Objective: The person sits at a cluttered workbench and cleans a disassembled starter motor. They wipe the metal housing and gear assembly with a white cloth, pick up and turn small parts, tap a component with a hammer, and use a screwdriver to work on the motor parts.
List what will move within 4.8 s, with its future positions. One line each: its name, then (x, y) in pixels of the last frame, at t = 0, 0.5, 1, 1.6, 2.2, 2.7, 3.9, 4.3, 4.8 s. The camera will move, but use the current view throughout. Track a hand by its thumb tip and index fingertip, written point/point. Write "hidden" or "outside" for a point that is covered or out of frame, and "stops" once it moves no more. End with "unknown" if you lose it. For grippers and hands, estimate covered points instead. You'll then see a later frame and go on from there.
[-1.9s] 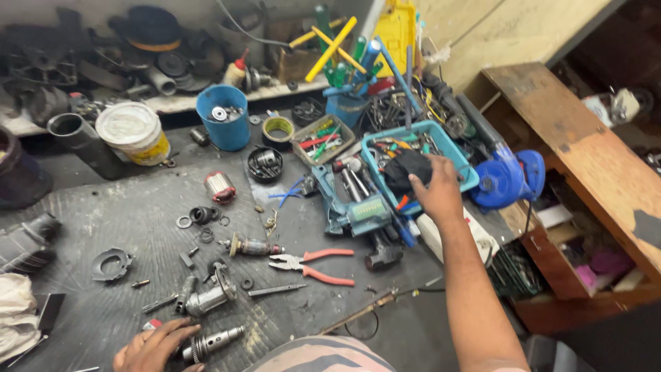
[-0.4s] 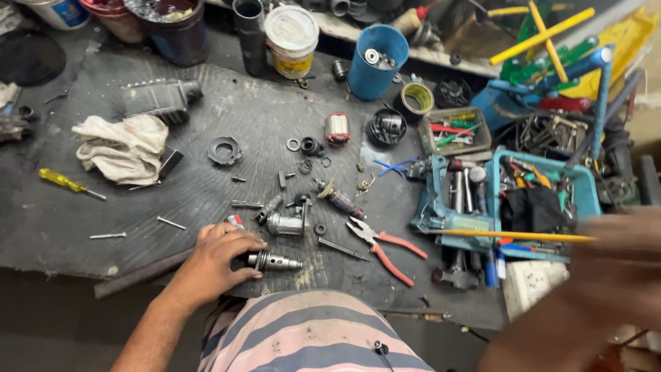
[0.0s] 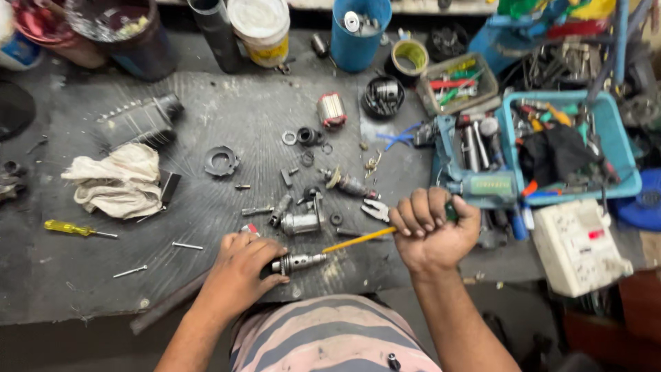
steel spindle with gear: (293, 263) (261, 263) (269, 263) (273, 258) (273, 257) (271, 260) (268, 254) (273, 251) (273, 246)
long screwdriver with green handle and yellow shaft: (390, 230) (349, 254) (335, 257) (347, 258) (346, 256) (353, 256) (354, 269) (356, 257) (350, 251)
left hand: (284, 284)/(281, 252) (251, 284)/(250, 253) (262, 282)/(260, 250) (264, 280)/(261, 247) (263, 279)/(261, 247) (253, 280)/(259, 245) (250, 268)/(255, 243) (261, 268)/(258, 243) (259, 269)/(256, 245)
right hand: (459, 198)/(443, 223) (426, 237)/(401, 259) (409, 256)/(382, 273) (424, 257)/(395, 274) (419, 253)/(393, 268) (425, 252)/(397, 266) (441, 277)/(409, 288) (437, 263)/(406, 275) (430, 251)/(398, 264)

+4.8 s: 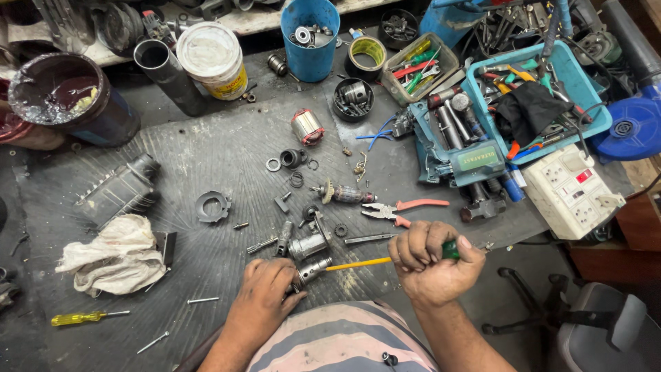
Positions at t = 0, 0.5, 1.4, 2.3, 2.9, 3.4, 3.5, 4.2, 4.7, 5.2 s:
steel spindle with gear: (309, 273) (314, 243) (305, 247) (306, 250) (306, 250) (307, 250) (307, 249) (307, 249) (296, 275) (296, 275)
long screwdriver with green handle and yellow shaft: (390, 259) (381, 261) (365, 251) (363, 250) (365, 248) (369, 246) (372, 249) (367, 243) (226, 254) (183, 281)
pliers with red-orange handles: (398, 214) (398, 214) (398, 214) (458, 224) (565, 217) (632, 216) (642, 248) (536, 218) (412, 220) (411, 220)
left hand: (302, 298)/(293, 276) (324, 273)/(314, 260) (348, 263)/(353, 261) (349, 264)/(348, 264) (348, 264)/(347, 264) (347, 263)/(349, 260) (347, 261)/(348, 260) (343, 264)/(348, 265) (224, 287)/(226, 275) (152, 323)/(147, 310)
right hand: (468, 240)/(439, 259) (455, 238)/(430, 258) (429, 212)/(418, 215) (460, 244)/(461, 221) (485, 256)/(495, 239) (503, 244)/(520, 227) (478, 256)/(492, 235) (506, 251)/(511, 231) (416, 248)/(437, 224) (420, 241)/(453, 218)

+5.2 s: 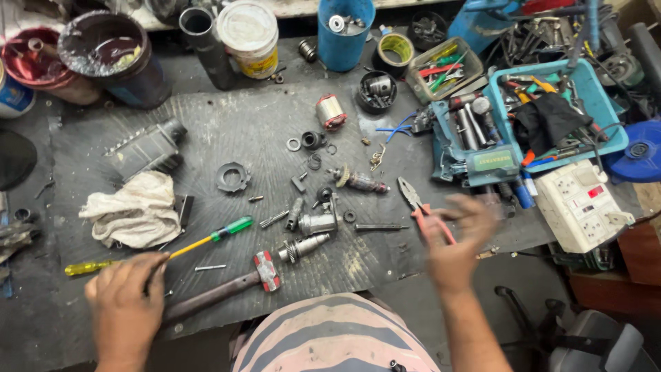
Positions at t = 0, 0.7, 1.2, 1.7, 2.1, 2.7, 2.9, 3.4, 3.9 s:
steel spindle with gear: (302, 248) (292, 252) (284, 267) (285, 266) (293, 265) (348, 309) (352, 313) (358, 314) (350, 302)
long screwdriver with green handle and yellow shaft: (192, 246) (182, 256) stops
left hand: (168, 270)/(165, 256) (273, 270)/(264, 236) (268, 292)/(262, 262) (269, 293)/(266, 262) (280, 282)/(281, 254) (338, 321)/(327, 279) (351, 332)/(341, 290) (353, 343)/(345, 304) (343, 336)/(337, 294)
right hand: (431, 223)/(465, 203) (312, 277)/(317, 267) (308, 293)/(317, 270) (301, 282)/(301, 255) (309, 274)/(314, 256) (366, 312)/(364, 281) (377, 323)/(374, 288) (382, 331)/(379, 297) (375, 322)/(371, 288)

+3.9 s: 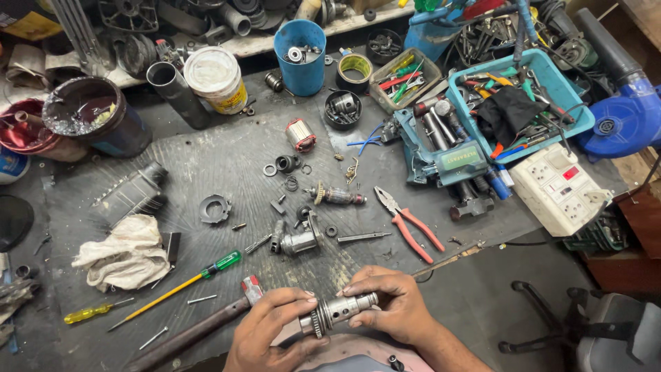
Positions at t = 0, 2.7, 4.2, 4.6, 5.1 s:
steel spindle with gear: (337, 312) (280, 362) outside (305, 329) (318, 294)
left hand: (321, 343)/(309, 303) outside/(264, 344) outside (287, 364)/(268, 319) (322, 331)/(298, 295)
right hand: (352, 326)/(346, 294) outside outside (337, 332)/(333, 330) (339, 295)/(327, 292)

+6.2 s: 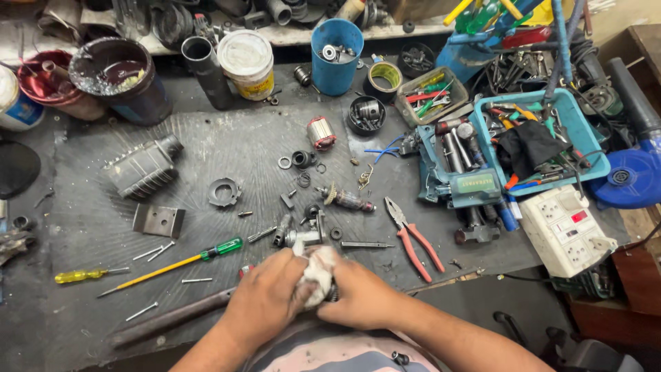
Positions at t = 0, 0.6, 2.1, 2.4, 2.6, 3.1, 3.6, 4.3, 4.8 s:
steel spindle with gear: (328, 287) (322, 297) (333, 314) (331, 315) (330, 310) (335, 320) (341, 287) (342, 288) (336, 294)
stained white cloth: (314, 273) (285, 266) (284, 302) (283, 301) (283, 299) (295, 319) (306, 272) (319, 293) (309, 295)
left hand: (311, 286)/(306, 266) (259, 263)/(268, 248) (315, 290)/(304, 276) (313, 288)/(305, 277) (309, 288)/(301, 277) (311, 298)/(305, 287) (284, 272)/(298, 252) (318, 280)/(320, 270) (306, 268)/(310, 274)
right hand: (318, 306)/(312, 257) (324, 324)/(317, 235) (343, 332)/(325, 270) (342, 331)/(322, 273) (343, 326)/(320, 274) (344, 332)/(318, 284) (341, 302)/(339, 249) (339, 307)/(338, 238) (338, 315)/(339, 262)

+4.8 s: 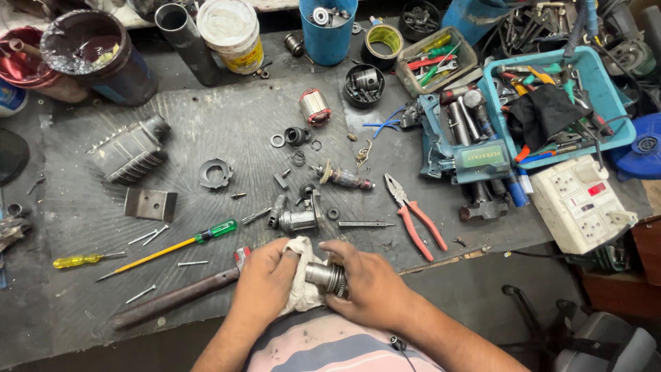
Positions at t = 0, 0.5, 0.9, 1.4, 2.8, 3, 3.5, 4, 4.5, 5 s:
steel spindle with gear: (326, 277) (325, 313) (347, 339) outside outside outside (381, 314) (387, 253) (400, 265) (416, 258)
stained white cloth: (302, 277) (314, 290) (316, 347) outside (124, 226) (124, 164) (211, 167) stops
left hand: (295, 250)/(300, 257) (328, 284)/(344, 283) (329, 325)/(343, 300) outside (58, 324)/(57, 268) (158, 248)/(142, 208) (265, 318)/(277, 293) outside (356, 346)/(364, 333) (337, 356)/(345, 349)
right hand: (329, 298)/(328, 244) (313, 333)/(325, 288) (311, 345)/(300, 314) (281, 360)/(273, 327) outside outside/(313, 348) (341, 305)/(353, 291) (383, 257)/(360, 222) (393, 275)/(371, 231) (423, 266)/(388, 221)

